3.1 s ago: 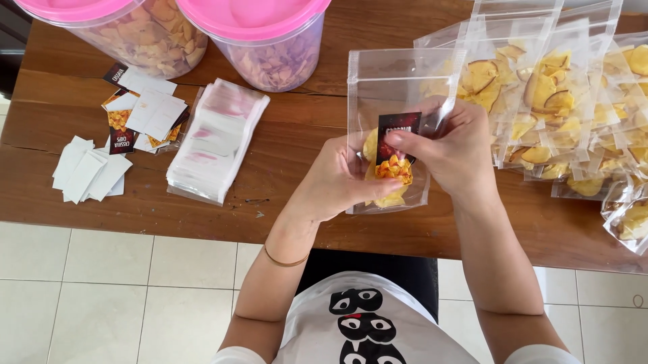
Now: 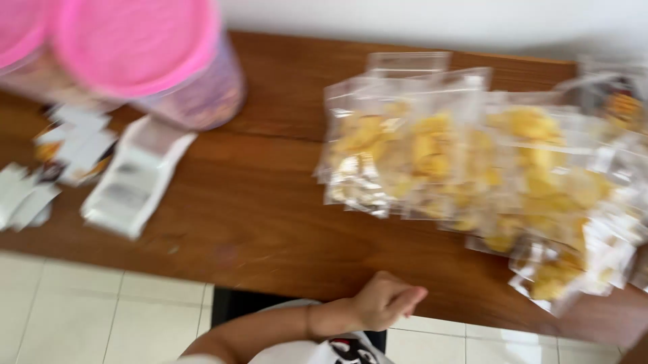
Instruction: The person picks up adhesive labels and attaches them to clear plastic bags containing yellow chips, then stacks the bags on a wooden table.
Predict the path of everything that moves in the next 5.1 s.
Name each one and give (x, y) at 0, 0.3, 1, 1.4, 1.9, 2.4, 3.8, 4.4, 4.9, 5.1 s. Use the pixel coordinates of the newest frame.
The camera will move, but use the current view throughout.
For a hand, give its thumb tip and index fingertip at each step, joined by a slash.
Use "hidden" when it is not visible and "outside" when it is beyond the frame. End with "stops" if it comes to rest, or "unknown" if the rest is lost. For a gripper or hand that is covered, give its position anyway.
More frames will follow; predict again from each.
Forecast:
cassava chips adhesive label: (83, 148) (83, 148) (83, 148) (85, 147) (105, 169) (251, 195) (224, 197) (234, 206) (272, 229) (231, 262)
left hand: (419, 291)/(402, 318) (315, 273)/(332, 279) (83, 153)/(40, 131) (76, 158)/(38, 131) (88, 183)/(94, 183) (196, 240)/(186, 224) (232, 223)/(221, 215) (228, 232)/(229, 223) (149, 260)/(206, 204) (201, 271)/(211, 233)

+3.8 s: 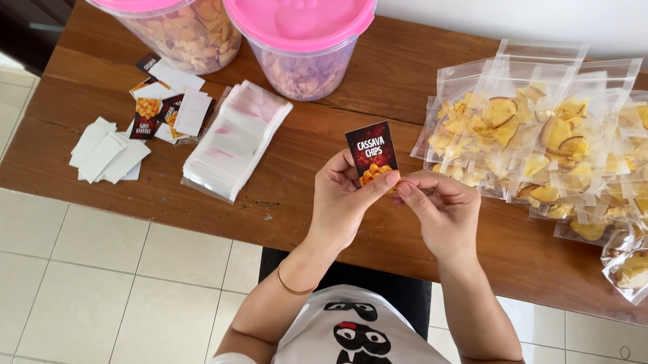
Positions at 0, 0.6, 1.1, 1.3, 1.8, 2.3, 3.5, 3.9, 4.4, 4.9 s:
cassava chips adhesive label: (373, 155) (382, 164) (407, 191) (397, 213) (377, 216) (381, 220) (378, 219) (377, 219) (380, 217) (378, 226)
left hand: (396, 176)/(375, 171) (397, 183)/(388, 177) (372, 193)/(391, 153) (403, 211)/(403, 179) (403, 206)/(392, 181) (409, 232)/(401, 223) (408, 229)/(401, 219) (407, 230)/(399, 220) (403, 223)/(404, 218) (405, 238)/(400, 227)
right hand: (401, 186)/(400, 188) (392, 184)/(383, 194) (415, 176)/(409, 174) (389, 199)/(383, 202) (409, 203)/(409, 199) (420, 229)/(409, 230) (416, 238)/(411, 232) (412, 240)/(411, 234) (421, 216)/(415, 225) (413, 241)/(411, 243)

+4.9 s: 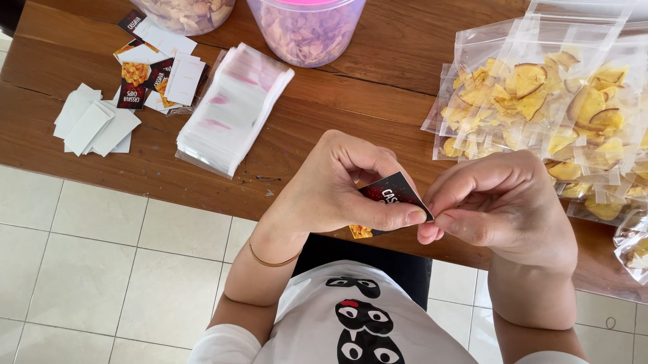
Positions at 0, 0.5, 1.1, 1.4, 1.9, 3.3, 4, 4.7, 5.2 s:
cassava chips adhesive label: (390, 204) (386, 205) (421, 121) (301, 105) (94, 129) (423, 143) (646, 214) (464, 109) (418, 189)
clear zip bag of yellow chips: (523, 89) (523, 89) (523, 89) (523, 89) (523, 89) (523, 89) (532, 91) (469, 88) (455, 94)
white label backing paper: hidden hidden hidden hidden (100, 139) (83, 125) stops
left hand: (423, 219)/(417, 206) (421, 218)/(412, 206) (398, 160)/(400, 143) (284, 135)/(283, 129) (85, 147)/(95, 143) (380, 160)/(396, 166) (524, 92)/(487, 85) (439, 84)/(454, 53) (414, 87)/(430, 75)
right hand: (430, 221)/(427, 224) (428, 212)/(431, 223) (412, 138)/(413, 150) (305, 123)/(310, 133) (91, 128)/(104, 128) (442, 151)/(446, 159) outside (483, 103)/(479, 114) (430, 202)/(441, 199)

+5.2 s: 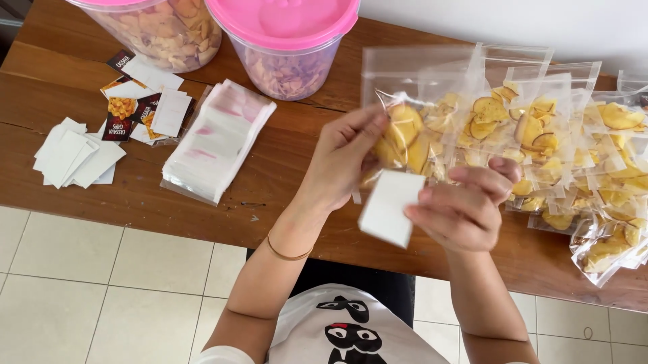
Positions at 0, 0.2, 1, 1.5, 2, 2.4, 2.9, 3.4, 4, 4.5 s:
cassava chips adhesive label: (392, 207) (430, 252) (412, 144) (411, 141) (409, 141) (405, 140) (413, 159) (423, 169) (559, 250) (641, 223)
clear zip bag of yellow chips: (417, 123) (386, 113) (412, 126) (410, 126) (411, 126) (408, 125) (418, 151) (430, 163) (570, 236) outside
left hand: (383, 118)/(397, 108) (363, 109)/(377, 89) (385, 124)/(402, 101) (388, 120)/(406, 97) (382, 133)/(400, 110) (377, 132)/(396, 104) (411, 180)/(405, 126) (425, 149)/(426, 138) (536, 279)/(551, 226) outside
right hand: (403, 219)/(413, 216) (465, 239)/(453, 239) (423, 132)/(428, 140) (422, 131)/(428, 139) (415, 131)/(428, 147) (407, 136)/(525, 90) (400, 143)/(411, 132) (413, 215)/(423, 158) (633, 230)/(564, 233) outside/(643, 274)

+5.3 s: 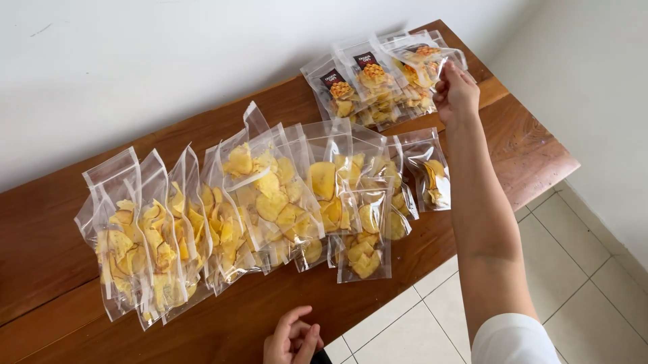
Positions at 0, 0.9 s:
right hand: (447, 62)/(444, 66) (394, 96)/(375, 78)

